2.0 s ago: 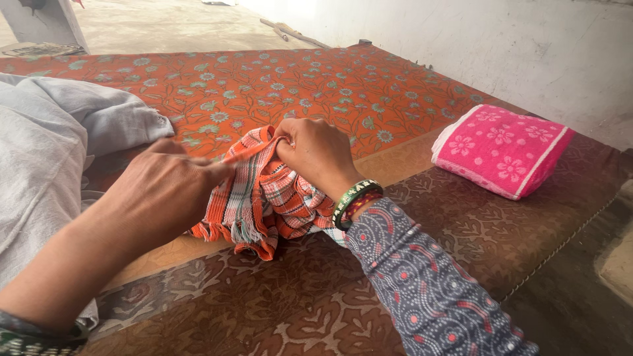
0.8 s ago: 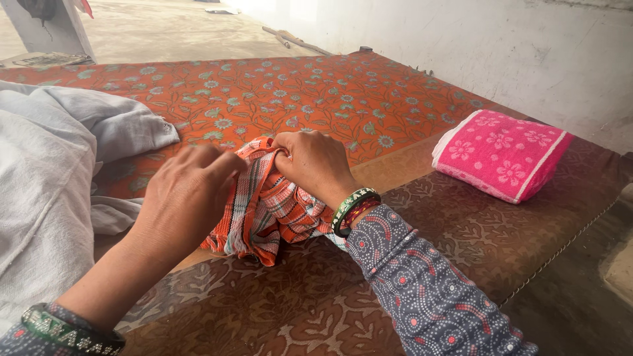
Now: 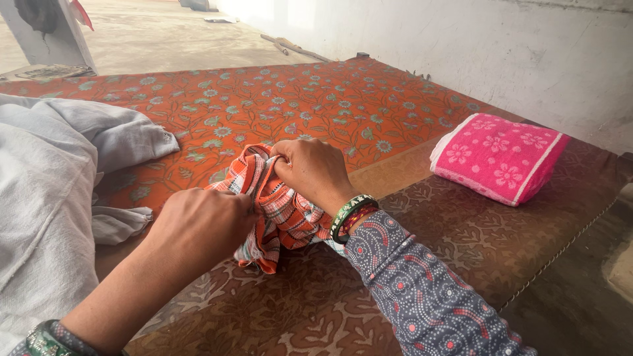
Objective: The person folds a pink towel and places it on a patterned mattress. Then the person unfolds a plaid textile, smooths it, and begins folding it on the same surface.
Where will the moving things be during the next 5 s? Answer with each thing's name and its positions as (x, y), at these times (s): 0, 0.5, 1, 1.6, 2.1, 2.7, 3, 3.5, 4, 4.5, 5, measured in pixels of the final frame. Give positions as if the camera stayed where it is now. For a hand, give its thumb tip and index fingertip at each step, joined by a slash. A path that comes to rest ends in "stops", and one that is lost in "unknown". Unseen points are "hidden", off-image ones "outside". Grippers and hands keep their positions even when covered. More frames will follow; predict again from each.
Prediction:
orange plaid cloth: (275, 206) (275, 206) (267, 200) (251, 197) (271, 204) (241, 186) (247, 199) (246, 205) (243, 206) (245, 204) (250, 214)
left hand: (239, 220)/(239, 221) (253, 224)/(251, 221) (202, 184)/(212, 169) (156, 127)/(155, 128) (258, 199)/(256, 156) (185, 118)/(172, 110) (241, 168)/(231, 125) (243, 155)/(240, 144) (234, 139)/(239, 125) (229, 136)/(254, 131) (244, 156)/(248, 139)
right hand: (279, 157)/(275, 154) (280, 154)/(276, 154) (279, 148)/(281, 146) (280, 172)/(267, 150) (278, 159)/(267, 148) (304, 138)/(297, 123) (299, 131)/(292, 125) (263, 162)/(250, 142) (254, 154)/(259, 152) (272, 145)/(268, 147) (263, 159)/(258, 154)

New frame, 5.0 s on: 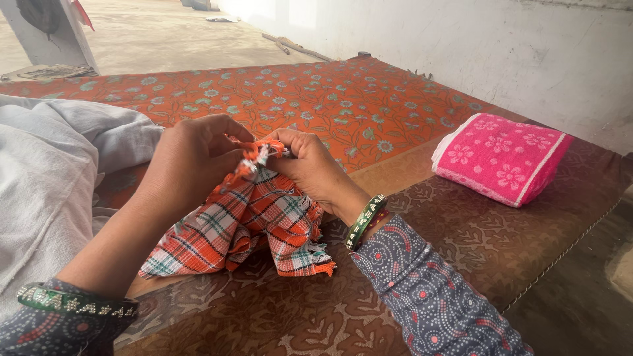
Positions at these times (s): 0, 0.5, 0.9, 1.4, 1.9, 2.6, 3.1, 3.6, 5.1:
left hand: (241, 158)/(245, 140) (241, 161)/(237, 147) (248, 166)/(239, 157) (241, 164)/(244, 148) (242, 170)/(239, 152) (247, 175)/(243, 168) (246, 171)/(252, 155) (244, 179)/(248, 169) (246, 161)/(247, 138)
right hand: (260, 160)/(256, 156) (257, 148)/(261, 159) (255, 154)/(256, 156) (267, 142)/(258, 145) (267, 153)/(263, 147) (271, 153)/(257, 147) (276, 141)/(266, 139) (281, 142)/(272, 147) (271, 147)/(258, 150)

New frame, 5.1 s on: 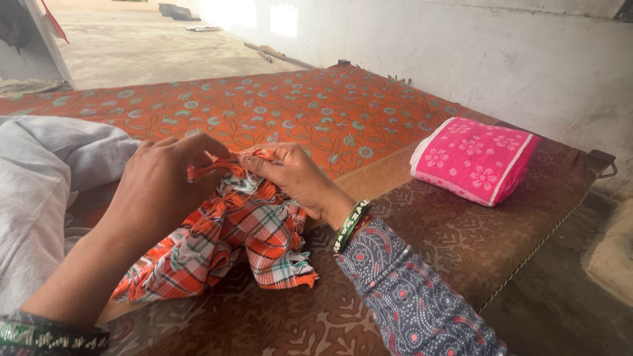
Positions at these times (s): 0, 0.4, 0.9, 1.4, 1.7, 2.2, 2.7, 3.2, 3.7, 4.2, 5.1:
orange plaid cloth: (226, 229) (228, 227) (229, 233) (250, 212) (231, 235) (251, 233) (247, 138) (239, 152) (230, 171) (217, 186) (212, 174)
left hand: (221, 175)/(221, 152) (221, 178)/(232, 164) (218, 167)/(214, 156) (183, 167)/(170, 145) (207, 164)/(186, 152) (254, 193)/(217, 162) (204, 116)/(174, 93) (246, 163)/(248, 170) (190, 177)/(194, 177) (140, 206)/(149, 199) (134, 174)/(128, 152)
right hand: (245, 161)/(234, 163) (250, 152)/(235, 165) (225, 179)/(227, 178) (287, 155)/(276, 162) (223, 319)/(250, 309) (209, 340)/(216, 330) (240, 224)/(238, 216) (263, 172)/(265, 156) (259, 164)/(269, 153) (238, 248)/(254, 209) (239, 186)/(245, 167)

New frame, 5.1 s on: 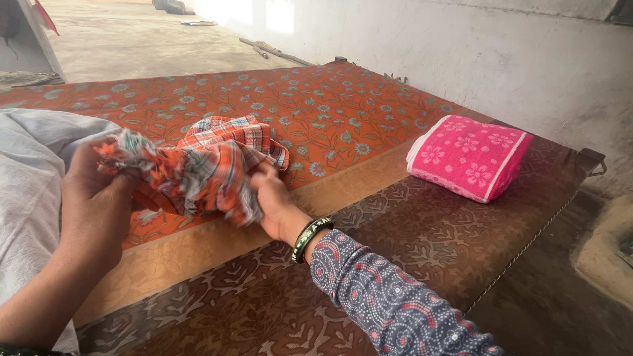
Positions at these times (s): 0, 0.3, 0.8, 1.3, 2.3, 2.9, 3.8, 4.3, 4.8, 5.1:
orange plaid cloth: (213, 168) (213, 167) (208, 174) (218, 195) (205, 194) (206, 191) (224, 217) (226, 229) (212, 225) (213, 229)
left hand: (136, 167)/(129, 145) (140, 164)/(132, 137) (116, 167)/(122, 139) (145, 189)/(165, 176) (110, 152)/(130, 146) (123, 156)/(133, 144) (138, 251)/(159, 235) (218, 298)/(222, 282) (251, 257)/(245, 203) (223, 225)/(225, 210)
right hand: (239, 181)/(245, 161) (219, 210)/(230, 209) (237, 175)/(228, 188) (266, 163)/(259, 169) (238, 228)/(233, 223) (198, 274)/(215, 261) (295, 215)/(301, 217) (262, 261)/(276, 258) (234, 231)/(245, 233) (253, 202)/(258, 214)

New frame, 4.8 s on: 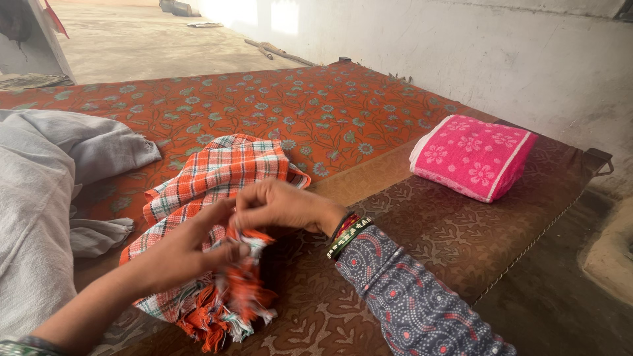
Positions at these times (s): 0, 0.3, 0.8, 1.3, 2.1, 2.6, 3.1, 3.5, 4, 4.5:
orange plaid cloth: (213, 220) (214, 224) (221, 221) (217, 214) (215, 190) (211, 195) (206, 181) (211, 191) (210, 174) (217, 187)
left hand: (251, 251)/(246, 198) (224, 220)/(226, 205) (264, 247)/(262, 252) (258, 163)/(255, 164) (222, 114)/(208, 111) (227, 148)/(205, 128) (200, 109)/(198, 106) (222, 123)/(200, 119) (174, 109)/(168, 88) (221, 120)/(199, 98)
right hand: (234, 226)/(245, 228) (253, 198)/(258, 210) (295, 197)/(303, 189) (271, 173)/(265, 172) (214, 139)/(217, 133) (224, 137)/(237, 133) (217, 138)/(222, 144) (221, 144)/(234, 141) (227, 144)/(233, 146) (252, 145)/(268, 124)

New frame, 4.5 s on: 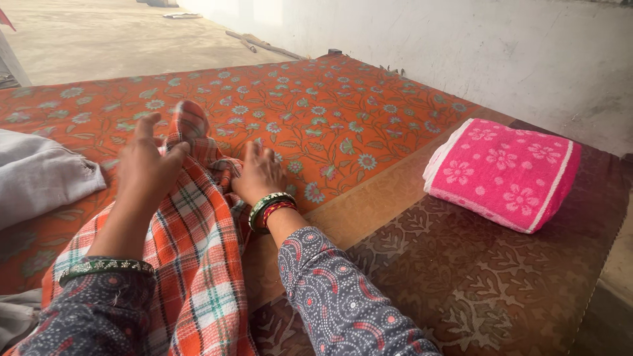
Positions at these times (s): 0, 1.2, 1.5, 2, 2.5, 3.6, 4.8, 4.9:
orange plaid cloth: (183, 237) (164, 217) (185, 239) (167, 275) (149, 304) outside outside outside
left hand: (184, 146)/(153, 116) (81, 111)/(60, 80) (202, 137)/(204, 103) (219, 239)/(226, 200) outside/(198, 313) outside/(56, 304) outside/(57, 335) outside/(51, 331)
right hand: (231, 175)/(251, 146) (227, 165)/(236, 155) (204, 195)/(211, 183) (221, 207)/(228, 199) (233, 304)/(238, 298) outside outside outside

